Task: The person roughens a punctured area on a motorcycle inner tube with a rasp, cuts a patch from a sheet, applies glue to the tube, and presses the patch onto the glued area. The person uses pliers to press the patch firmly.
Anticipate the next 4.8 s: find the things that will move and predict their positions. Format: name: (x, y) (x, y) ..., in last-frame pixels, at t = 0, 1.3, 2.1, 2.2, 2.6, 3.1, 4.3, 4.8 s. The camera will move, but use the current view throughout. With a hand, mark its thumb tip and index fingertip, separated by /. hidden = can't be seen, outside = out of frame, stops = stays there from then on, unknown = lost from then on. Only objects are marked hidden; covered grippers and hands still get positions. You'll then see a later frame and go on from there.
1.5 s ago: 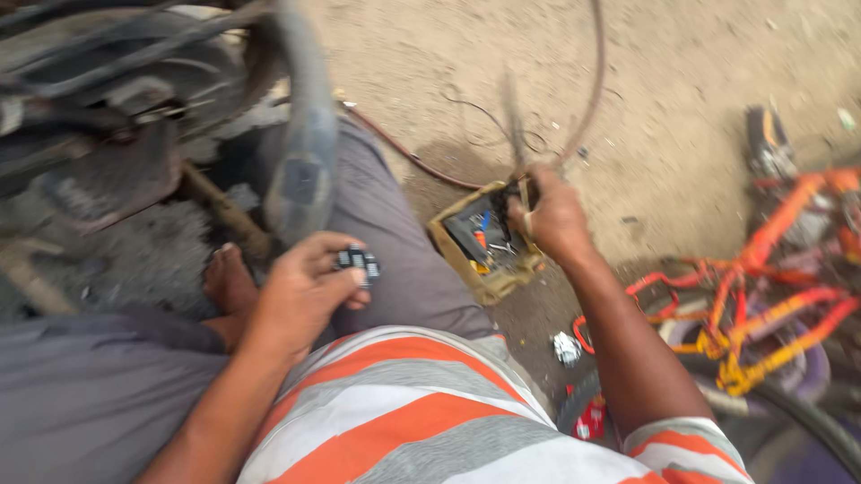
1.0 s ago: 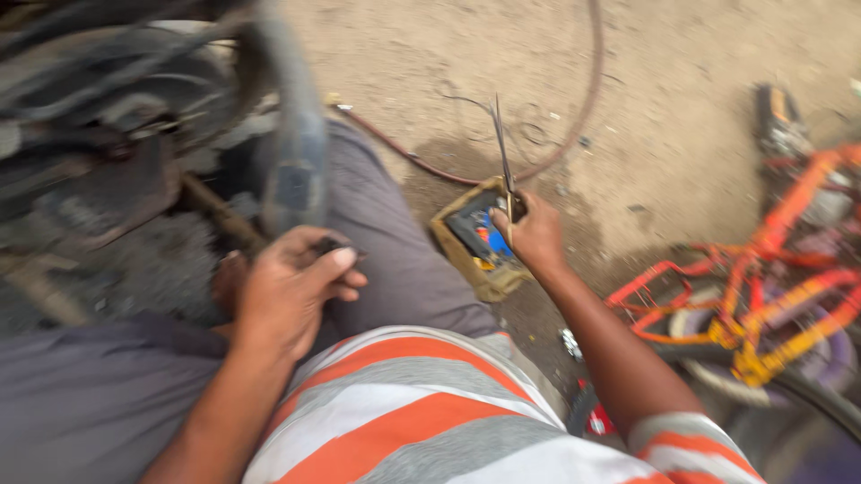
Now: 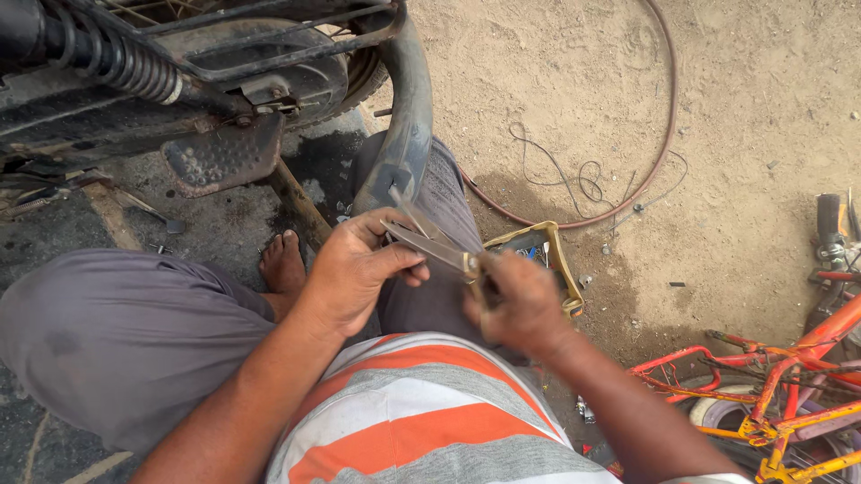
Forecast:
brass-handled scissors: (461, 261) hidden (456, 272) (459, 270) (455, 270) hidden hidden (598, 283)
small rubber repair patch: (394, 239) (408, 249) (413, 231) (413, 233) (418, 243) (405, 221) (422, 265) (369, 226)
left hand: (416, 249)/(416, 236) (410, 236)/(397, 211) (407, 226)/(411, 219) (407, 227)/(410, 221) (415, 228)/(420, 224) (405, 219)/(403, 209) (427, 250)/(432, 243) (364, 216)/(362, 207)
right hand: (464, 290)/(476, 252) (479, 282)/(483, 246) (447, 302)/(472, 260) (444, 300)/(470, 259) (441, 301)/(469, 259) (498, 265)/(516, 236) (506, 273)/(509, 248) (541, 319)/(572, 320)

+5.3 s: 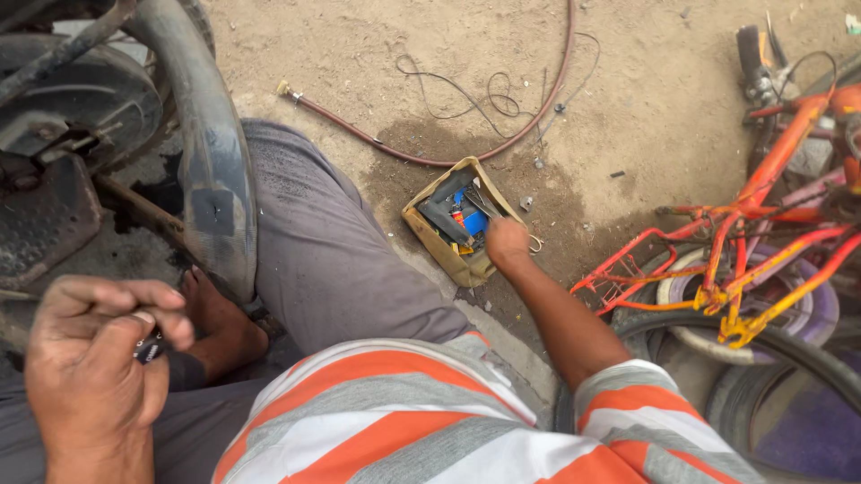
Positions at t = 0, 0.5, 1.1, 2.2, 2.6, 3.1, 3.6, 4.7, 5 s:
brass-handled scissors: (494, 214) (230, 363) stops
grey motorcycle inner tube: (215, 195) (238, 207) (246, 190) (198, 188) (182, 208) (173, 191) (173, 191) (173, 191) (229, 176)
red and yellow glue tube: (459, 227) (460, 239) (439, 169) (347, 128) (330, 213) (256, 305) (250, 286) (324, 161) (280, 123)
left hand: (144, 302)/(119, 297) (219, 267)/(215, 247) (228, 259)/(225, 245) (181, 262)/(176, 243) (211, 278)/(175, 244) (279, 321)/(295, 284) (275, 297)/(267, 258) (210, 239)/(181, 202) (232, 216)/(239, 208)
right hand: (488, 220)/(493, 222) (440, 217)/(447, 202) (418, 132)/(406, 117) (338, 120)/(321, 104) (313, 143)/(290, 165) (245, 285)/(199, 252) (261, 254)/(228, 224) (323, 152)/(317, 138) (292, 102)/(292, 96)

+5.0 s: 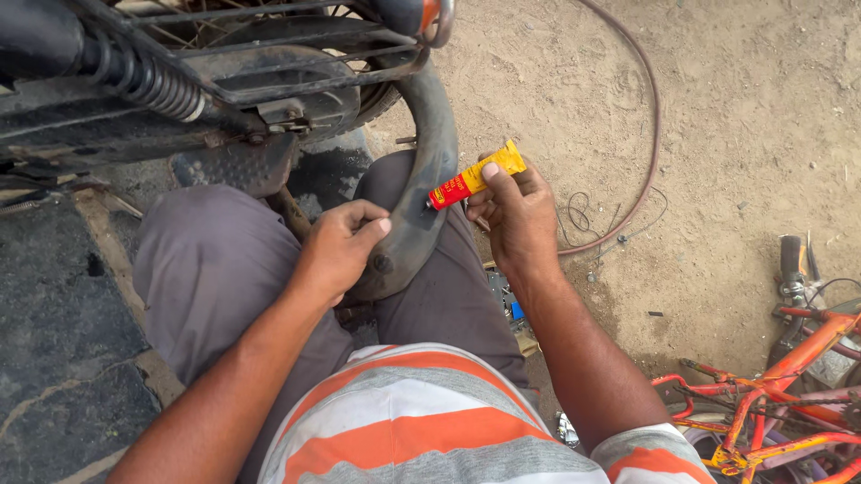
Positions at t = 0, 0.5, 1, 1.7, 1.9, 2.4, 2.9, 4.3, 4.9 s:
red and yellow glue tube: (475, 177) (467, 174) (463, 188) (474, 175) (472, 176) (509, 175) (358, 230) (362, 219) (360, 220)
left hand: (388, 225)/(390, 221) (395, 225)/(398, 221) (396, 227)/(398, 221) (395, 225)/(398, 219) (396, 225)/(398, 219) (404, 225)/(388, 186) (384, 225)/(372, 212) (396, 229)/(384, 234) (395, 229)/(383, 235)
right hand: (490, 167)/(485, 162) (474, 164)/(479, 157) (468, 178)/(475, 171) (476, 170)/(487, 157) (475, 170)/(487, 157) (536, 156)/(530, 151) (479, 222)/(441, 207) (464, 221)/(421, 203) (458, 225)/(415, 203)

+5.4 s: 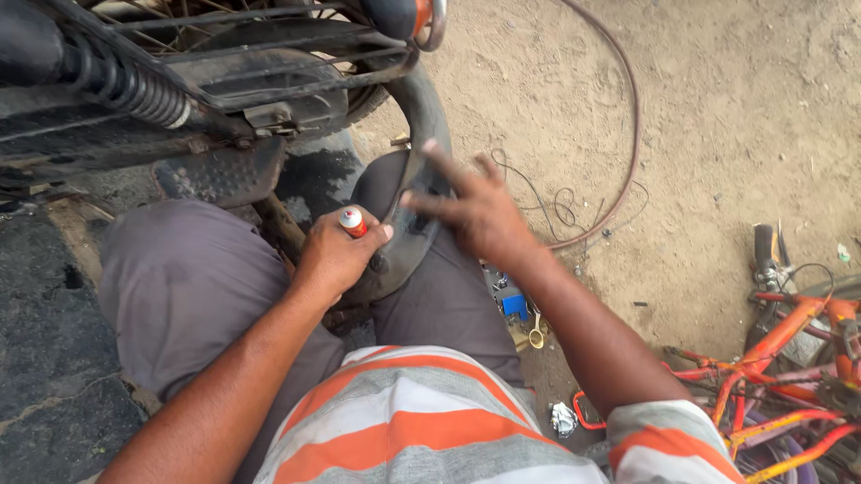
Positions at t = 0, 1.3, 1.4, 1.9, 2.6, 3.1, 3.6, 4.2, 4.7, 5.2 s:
red and yellow glue tube: (352, 223) (356, 223) (354, 222) (352, 225) (376, 284) (421, 303) (426, 310) (445, 312) (556, 264) (515, 310)
left hand: (386, 232)/(376, 236) (389, 231)/(377, 236) (389, 230)/(377, 235) (387, 227)/(369, 234) (397, 298)/(368, 281) (425, 319)/(416, 282) (430, 332)/(425, 302) (442, 330)/(441, 293) (398, 273)/(394, 222) (373, 282)/(380, 265)
right hand: (453, 223)/(406, 210) (450, 218)/(401, 210) (458, 213)/(413, 198) (462, 242)/(423, 223) (522, 243)/(512, 231) (454, 297)/(448, 271) (459, 306)/(448, 270) (466, 300)/(456, 271) (593, 258)/(587, 243) (515, 278)/(519, 264)

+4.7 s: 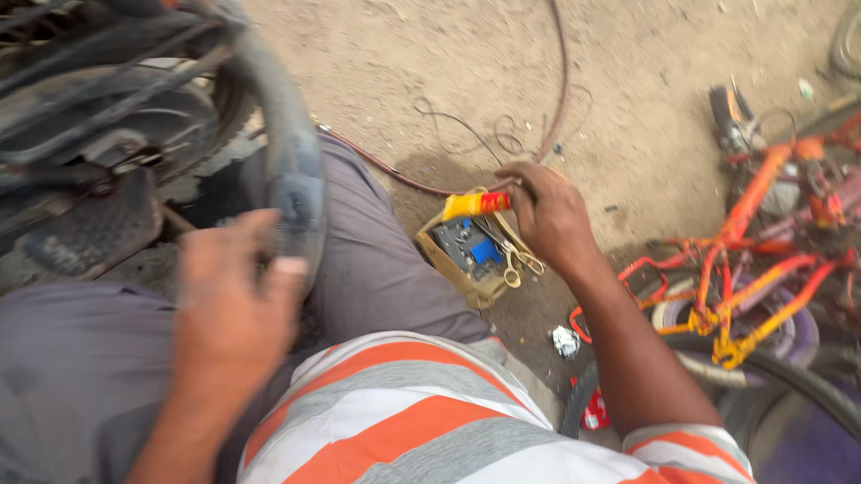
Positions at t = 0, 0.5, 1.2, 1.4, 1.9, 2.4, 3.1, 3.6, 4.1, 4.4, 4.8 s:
small rubber repair patch: hidden (295, 288) (326, 280) (326, 285) (325, 284) (316, 285) (328, 283) (327, 278) (336, 265) (331, 276) (340, 294)
red and yellow glue tube: (478, 204) (468, 261) (485, 269) stops
blue patch backing film: hidden (305, 285) hidden hidden hidden hidden (348, 276) (344, 263) (377, 234) (462, 142) (446, 189)
left hand: (294, 274)/(268, 223) (289, 287)/(292, 268) (318, 275)/(321, 263) (310, 276)/(316, 268) (310, 283)/(314, 272) (304, 282)/(310, 271) (316, 281)/(322, 263) (322, 287)/(328, 280) (313, 282)/(318, 278) (303, 291)/(307, 289) (305, 297)/(314, 298)
right hand: (512, 186)/(501, 173) (459, 228)/(460, 213) (346, 276)/(334, 234) (342, 280)/(327, 226) (343, 283)/(323, 233) (340, 287)/(321, 234) (345, 280)/(333, 241) (342, 283)/(329, 243) (386, 221)/(382, 190) (469, 133)/(474, 72) (388, 262)/(378, 252)

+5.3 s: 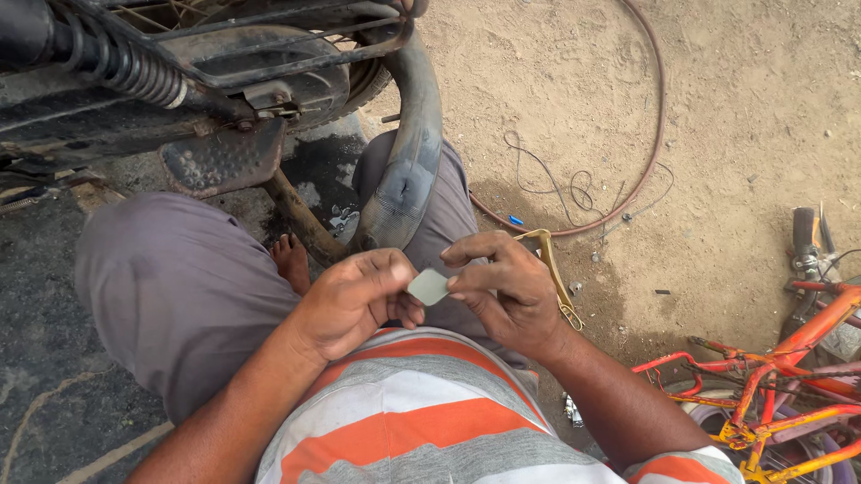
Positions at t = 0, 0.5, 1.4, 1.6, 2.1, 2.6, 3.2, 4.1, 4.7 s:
small rubber repair patch: (428, 286) (478, 225) (442, 228) (438, 229) (435, 226) (432, 221) (431, 216) stops
grey motorcycle inner tube: (408, 180) (422, 196) (442, 209) (439, 209) (438, 205) (436, 205) (437, 202) (433, 194) (433, 195)
left hand: (400, 268)/(410, 284) (403, 242)/(406, 222) (430, 265)/(441, 233) (427, 267)/(438, 233) (422, 265)/(433, 227) (422, 266)/(433, 216) (430, 265)/(437, 203) (427, 260)/(431, 201) (424, 257)/(428, 196)
right hand: (451, 292)/(455, 284) (500, 222)/(503, 213) (460, 221)/(464, 215) (453, 221)/(456, 216) (450, 219)/(454, 214) (441, 226)/(484, 163) (430, 194)/(429, 146) (425, 226)/(428, 158) (424, 217)/(428, 157)

